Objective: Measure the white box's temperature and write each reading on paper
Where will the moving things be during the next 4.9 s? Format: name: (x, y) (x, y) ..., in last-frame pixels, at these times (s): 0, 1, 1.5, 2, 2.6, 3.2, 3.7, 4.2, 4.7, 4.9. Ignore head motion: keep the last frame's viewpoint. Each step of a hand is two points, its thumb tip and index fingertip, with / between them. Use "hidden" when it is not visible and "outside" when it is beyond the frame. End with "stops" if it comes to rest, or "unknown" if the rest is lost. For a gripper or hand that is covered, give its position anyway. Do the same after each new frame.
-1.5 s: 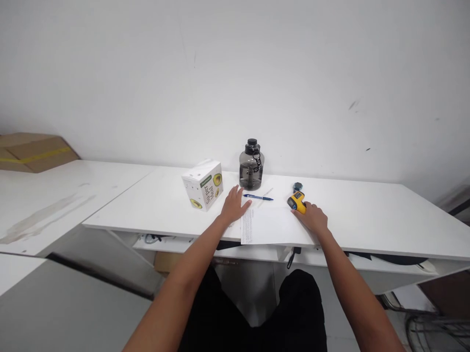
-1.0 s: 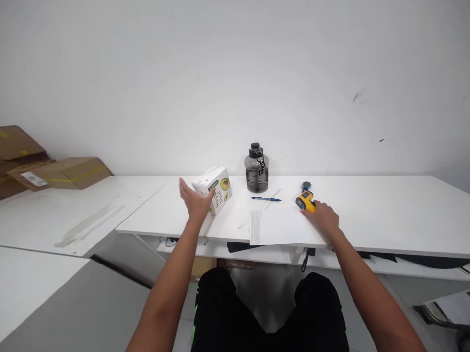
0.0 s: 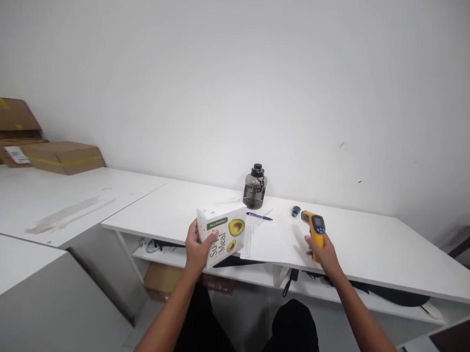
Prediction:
white box with avocado print: (222, 234) (243, 265) (238, 244) (206, 207) (207, 205) (211, 202) (223, 195) stops
yellow infrared thermometer: (315, 228) (283, 301) (295, 287) (294, 266) (294, 248) (299, 226) (294, 226) stops
blue pen: (259, 216) (259, 216) (259, 216) (259, 216) (259, 216) (259, 216) (254, 214) (270, 228) stops
left hand: (215, 229)/(204, 218) (231, 276)/(215, 234) (230, 246)/(214, 224) (215, 210)/(191, 203) (215, 214)/(191, 206) (218, 210)/(195, 207) (226, 209)/(206, 199) (228, 210)/(209, 199) stops
right hand: (305, 236)/(308, 235) (286, 324)/(276, 298) (287, 316)/(284, 292) unknown

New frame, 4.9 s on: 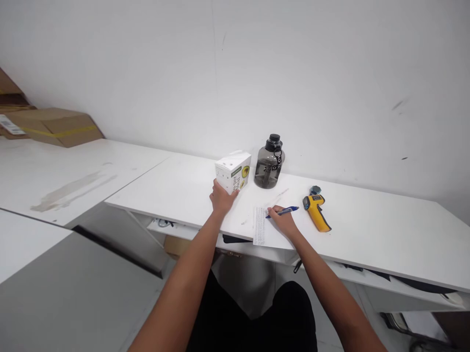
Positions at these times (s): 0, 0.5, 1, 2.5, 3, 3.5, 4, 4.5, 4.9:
blue pen: (283, 211) (284, 211) (284, 212) (284, 211) (289, 214) (266, 203) (264, 205) (264, 205) (270, 207)
right hand: (269, 209)/(272, 218) (270, 208)/(274, 217) (270, 209)/(272, 218) (271, 208)/(275, 218) (276, 202)/(273, 204) (278, 206)/(277, 198) (276, 205)/(279, 196) (279, 203)/(275, 200) (309, 212)/(322, 206)

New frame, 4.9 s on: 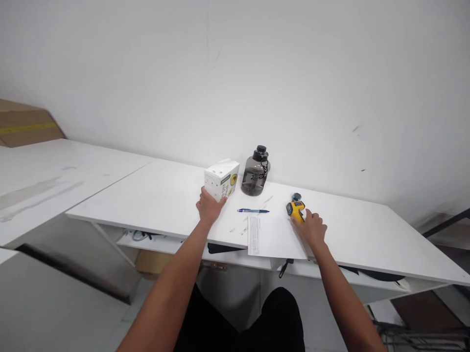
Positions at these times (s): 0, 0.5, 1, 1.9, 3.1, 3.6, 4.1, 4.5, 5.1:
white box with avocado print: (222, 180) (221, 180) (223, 181) (223, 282) (210, 234) (207, 204) (207, 203) (222, 188) (221, 185)
yellow infrared thermometer: (297, 210) (298, 212) (300, 213) (285, 325) hidden (287, 251) (286, 239) (299, 213) (298, 215)
left hand: (225, 197)/(205, 185) (226, 197)/(205, 185) (226, 200)/(209, 192) (212, 325)/(200, 276) (212, 261)/(192, 247) (213, 224)/(188, 217) (214, 224)/(190, 215) (223, 209)/(206, 201) (221, 204)/(206, 198)
right hand: (294, 217)/(304, 211) (294, 219)/(303, 213) (294, 220)/(308, 211) outside/(278, 297) unknown

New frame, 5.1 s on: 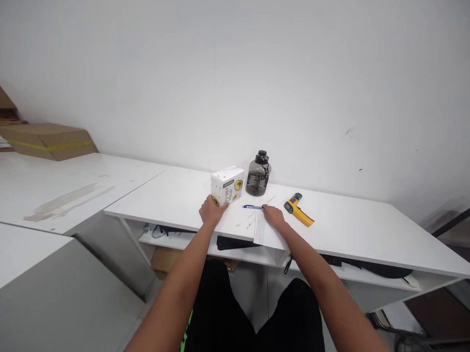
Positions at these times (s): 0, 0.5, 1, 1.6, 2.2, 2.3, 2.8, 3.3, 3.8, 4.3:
white box with avocado print: (228, 186) (222, 180) stops
blue pen: (255, 207) (282, 210) (280, 209) (277, 211) (276, 212) (277, 212) (278, 212) (278, 213) (287, 215) (264, 210)
right hand: (265, 209)/(263, 207) (274, 208)/(270, 216) (269, 214)/(273, 222) (269, 214)/(272, 222) (269, 215)/(272, 222) (269, 214)/(272, 222) (269, 214)/(273, 222) (270, 215)/(275, 222) (280, 206)/(273, 211) (275, 212)/(273, 206)

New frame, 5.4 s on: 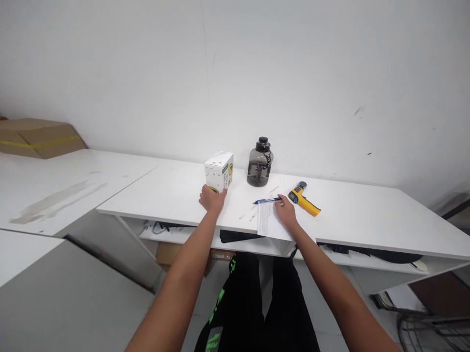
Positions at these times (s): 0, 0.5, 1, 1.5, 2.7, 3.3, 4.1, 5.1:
white box with avocado print: (219, 172) (219, 172) (218, 172) (217, 174) (265, 216) (270, 223) (270, 224) (213, 192)
yellow infrared thermometer: (303, 200) (303, 200) (303, 200) (295, 194) (308, 239) (310, 246) (313, 250) (317, 235)
left hand: (225, 189)/(210, 186) (224, 189)/(210, 186) (223, 187)/(206, 182) (222, 185)/(206, 182) (259, 230)/(241, 212) (264, 237)/(242, 216) (262, 244)/(242, 218) (226, 208)/(201, 203)
right hand: (278, 202)/(277, 195) (277, 201)/(275, 197) (280, 196)/(277, 194) (291, 202)/(299, 197) (308, 263)/(300, 246) (310, 270)/(307, 261) (307, 269)/(302, 257) (303, 248)/(311, 231)

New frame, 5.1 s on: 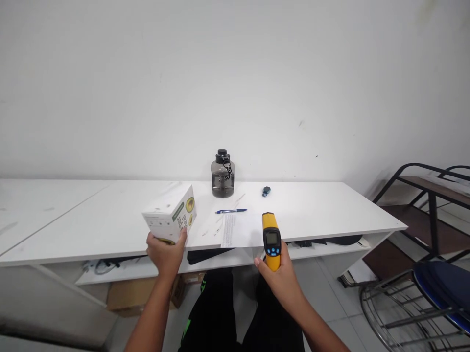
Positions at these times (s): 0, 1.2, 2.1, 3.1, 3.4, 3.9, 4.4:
yellow infrared thermometer: (272, 241) (273, 228) (276, 210) stops
white sheet of paper with writing: (250, 228) (250, 228) (250, 228) (231, 223) stops
left hand: (186, 229)/(157, 228) (187, 230)/(155, 229) (187, 235)/(155, 234) (185, 239)/(151, 237) (184, 239)/(150, 237) (185, 243)/(149, 238) (184, 244)/(145, 241)
right hand: (259, 257)/(268, 238) (265, 239)/(271, 225) (252, 208)/(251, 205) (224, 206)/(225, 199) (221, 210)/(221, 215) (222, 210)/(225, 218) (222, 211)/(225, 219)

